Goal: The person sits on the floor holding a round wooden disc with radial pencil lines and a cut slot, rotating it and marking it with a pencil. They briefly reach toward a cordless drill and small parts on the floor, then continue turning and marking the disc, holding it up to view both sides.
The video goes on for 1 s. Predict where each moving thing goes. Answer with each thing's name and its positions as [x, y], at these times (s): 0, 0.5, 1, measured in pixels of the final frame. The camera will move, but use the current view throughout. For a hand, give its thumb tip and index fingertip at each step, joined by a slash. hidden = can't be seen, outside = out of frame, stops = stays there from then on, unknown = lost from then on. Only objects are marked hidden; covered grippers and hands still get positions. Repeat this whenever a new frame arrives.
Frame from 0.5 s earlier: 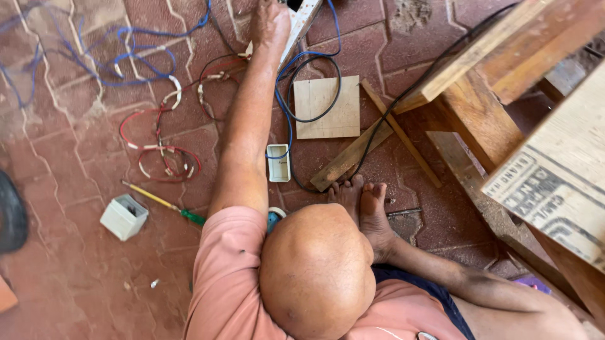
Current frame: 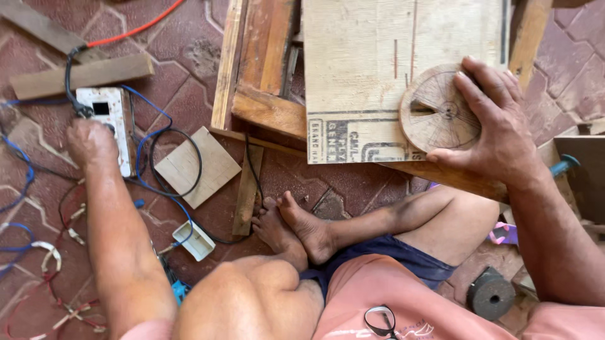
round wooden disc with slot: [442, 110] [419, 107] [411, 105]
left hand: [95, 116]/[92, 120] [300, 205]/[312, 189] [377, 157]/[394, 128]
right hand: [431, 156]/[458, 79] [407, 155]/[435, 73] [395, 150]/[427, 72]

